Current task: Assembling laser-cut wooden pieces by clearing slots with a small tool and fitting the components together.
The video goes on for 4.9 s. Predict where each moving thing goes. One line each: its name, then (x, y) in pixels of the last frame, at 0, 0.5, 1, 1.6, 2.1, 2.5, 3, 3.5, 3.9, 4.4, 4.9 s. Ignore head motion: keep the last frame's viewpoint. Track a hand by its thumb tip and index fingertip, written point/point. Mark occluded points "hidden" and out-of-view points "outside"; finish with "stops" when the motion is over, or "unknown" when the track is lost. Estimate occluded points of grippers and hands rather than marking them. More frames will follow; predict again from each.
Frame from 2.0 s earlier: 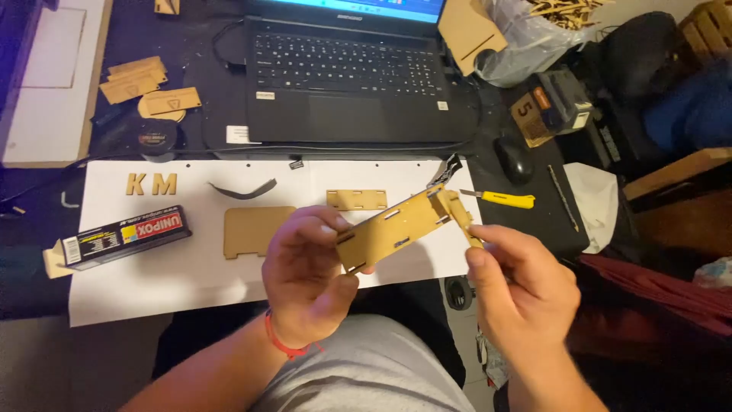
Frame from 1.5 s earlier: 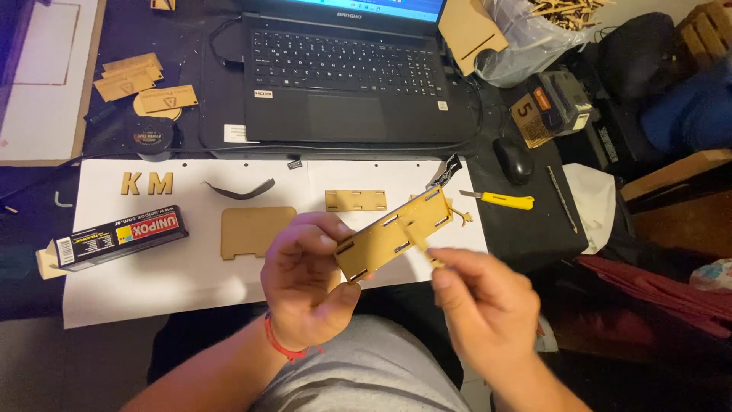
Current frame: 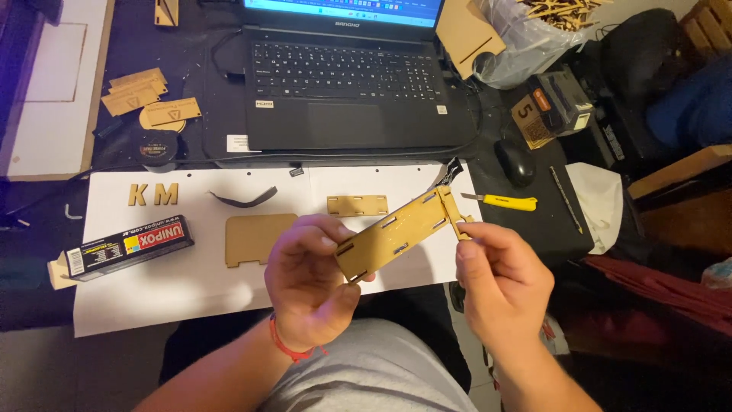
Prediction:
narrow slotted wooden plate: (392, 235) (396, 232) (399, 228) (402, 217) (399, 216) (398, 218) (374, 235) (364, 239) stops
small wooden applicator stick: (454, 215) (444, 215) (409, 232) (396, 245) (400, 250) (402, 253) (487, 223) (423, 235) (448, 206) hidden hidden
left hand: (356, 286)/(329, 251) (364, 280)/(338, 247) (371, 277)/(347, 244) (382, 265)/(358, 230) (382, 256)/(363, 221) (378, 252)/(364, 218) (352, 255)/(347, 223) (335, 256)/(339, 234) (304, 230)/(303, 209) (284, 207)/(280, 215) (202, 239)/(196, 257)
right hand: (465, 244)/(464, 229) (456, 243)/(454, 228) (424, 261)/(420, 244) (412, 268)/(404, 255) (420, 264)/(407, 254) (427, 258)/(410, 258) (500, 235)/(481, 240) (450, 242)/(430, 243) (464, 205)/(448, 206) unknown

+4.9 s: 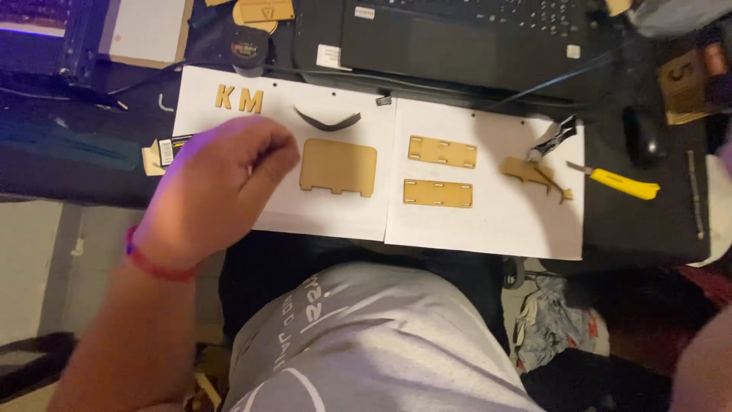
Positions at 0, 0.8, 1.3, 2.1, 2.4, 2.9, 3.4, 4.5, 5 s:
small wooden applicator stick: hidden (597, 170) (592, 182) (691, 90) outside (654, 102) (555, 150) (527, 180) (513, 190)
wide rounded wooden panel with three tabs: (337, 167) (337, 167) (337, 167) (337, 167) (337, 167) (337, 167) (348, 171) (434, 196) (442, 202)
left hand: (293, 152)/(284, 170) (437, 41)/(425, 57) (529, 132)/(494, 140) (332, 271)/(324, 275) (336, 260)/(332, 256) (304, 169)/(290, 181) (342, 197)/(331, 167) (419, 178)/(418, 169) (429, 182)/(436, 176)

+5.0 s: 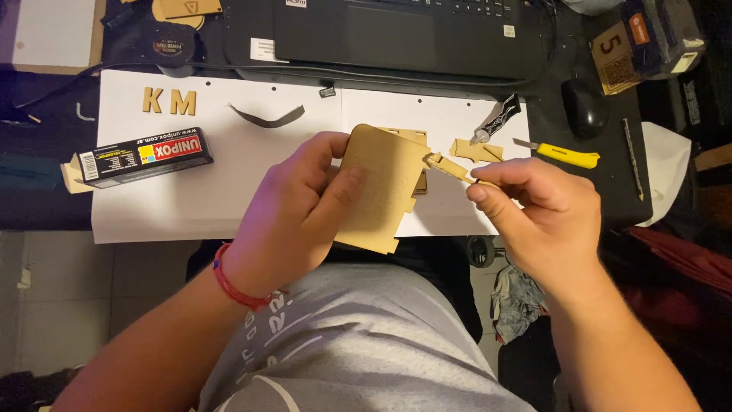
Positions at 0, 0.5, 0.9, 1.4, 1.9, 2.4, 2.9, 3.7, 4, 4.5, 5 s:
small wooden applicator stick: (453, 171) (458, 170) (461, 178) (470, 180) (479, 168) (483, 172) (514, 157) (468, 194) (699, 155) (570, 158) (479, 161)
wide rounded wooden panel with three tabs: (379, 189) (387, 195) (387, 193) (386, 198) (389, 203) (387, 207) (382, 203) (382, 196) (381, 199) (379, 181) (421, 149)
left hand: (359, 169)/(371, 163) (367, 171)/(380, 166) (365, 175)/(376, 168) (364, 179)/(372, 171) (366, 183)/(375, 177) (368, 186)/(378, 176) (365, 181)/(375, 174) (361, 180)/(366, 170) (364, 174)/(371, 173) (359, 158)/(364, 153) (401, 135)/(405, 104)
right hand: (472, 188)/(481, 178) (474, 184)/(483, 182) (479, 191)/(486, 193) (495, 192)/(501, 190) (498, 184)/(505, 182) (501, 187)/(509, 184) (536, 169)/(546, 167) (500, 202)/(491, 208) (683, 192)/(644, 191) (680, 140)/(662, 135) (509, 180)/(503, 173)

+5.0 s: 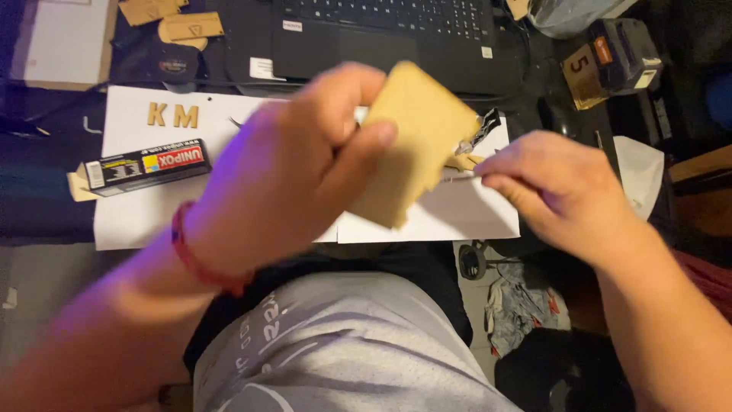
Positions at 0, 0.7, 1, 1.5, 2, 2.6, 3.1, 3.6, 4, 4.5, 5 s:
small wooden applicator stick: (462, 162) (512, 158) (496, 172) (472, 195) (455, 202) (458, 205) (473, 196) (459, 205) (462, 199) (474, 197) (478, 197)
wide rounded wooden panel with three tabs: (407, 143) (386, 150) (383, 167) (399, 170) (406, 172) (407, 173) (406, 176) stops
left hand: (390, 131)/(394, 108) (370, 126)/(365, 131) (369, 144)/(375, 150) (383, 147)/(394, 147) (388, 147)/(400, 146) stops
right hand: (489, 179)/(483, 173) (543, 172)/(534, 158) (705, 123)/(692, 117) (500, 202)/(500, 193) (478, 212)/(480, 201) (481, 217)/(484, 206) (492, 211)/(497, 198) (482, 214)/(489, 203) (485, 208)/(492, 198) (490, 207)/(496, 202) (500, 210)/(501, 204)

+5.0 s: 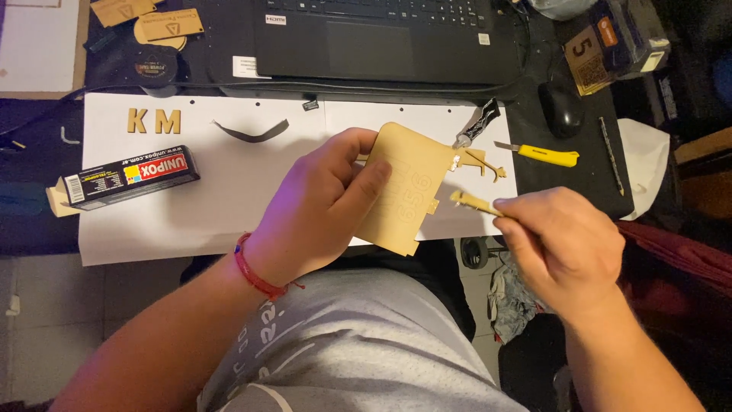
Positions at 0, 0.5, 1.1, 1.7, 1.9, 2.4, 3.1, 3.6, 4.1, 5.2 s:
small wooden applicator stick: (476, 204) (475, 201) (449, 240) (454, 241) (442, 246) (445, 240) (437, 241) (435, 251) (441, 249) (724, 129)
wide rounded wooden panel with three tabs: (403, 189) (403, 191) (405, 182) (411, 179) (411, 179) (408, 177) (408, 176) (406, 176) (408, 178) (362, 171)
left hand: (380, 162)/(392, 156) (380, 166)/(392, 159) (381, 155)/(394, 157) (386, 152)/(402, 154) (386, 152)/(402, 152) (385, 153)/(398, 158) (382, 153)/(397, 155) (381, 153)/(396, 156) (382, 155)/(397, 156) (326, 186)/(357, 166)
right hand: (499, 218)/(500, 210) (497, 218)/(502, 207) (471, 253)/(473, 239) (467, 252)/(472, 245) (466, 262)/(463, 248) (464, 251)/(469, 240) (459, 258)/(461, 246) (462, 268)/(461, 251) (465, 264)/(467, 247) (712, 156)/(699, 157)

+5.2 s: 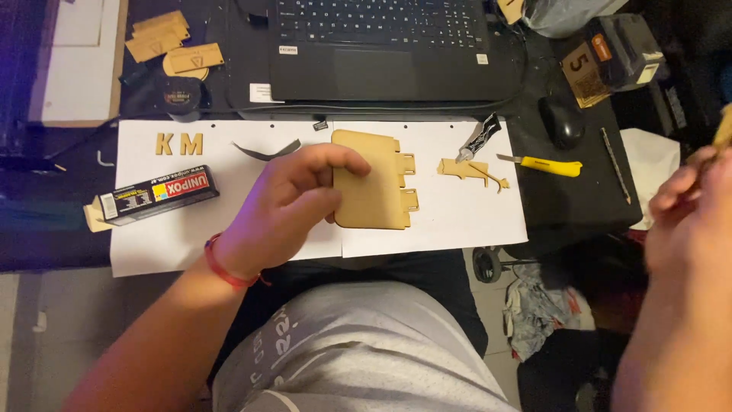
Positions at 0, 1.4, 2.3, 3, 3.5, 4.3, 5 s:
small wooden applicator stick: (721, 132) (500, 182) (487, 178) (474, 216) (476, 217) (466, 218) (461, 225)
wide rounded wooden panel with three tabs: (368, 180) (408, 197) (408, 200) (410, 198) (414, 199) (414, 197) (411, 194)
left hand: (335, 195)/(364, 176) (380, 178)/(388, 185) (387, 179)/(393, 186) (392, 178)/(398, 201) (399, 175)/(406, 195) (399, 172)/(408, 188) (394, 175)/(388, 211)
right hand: (712, 158)/(699, 159) (519, 200)/(515, 193) (509, 193)/(502, 189) (499, 232)/(498, 222) (496, 233)/(495, 228) (492, 235)/(491, 229) (488, 241)/(488, 230)

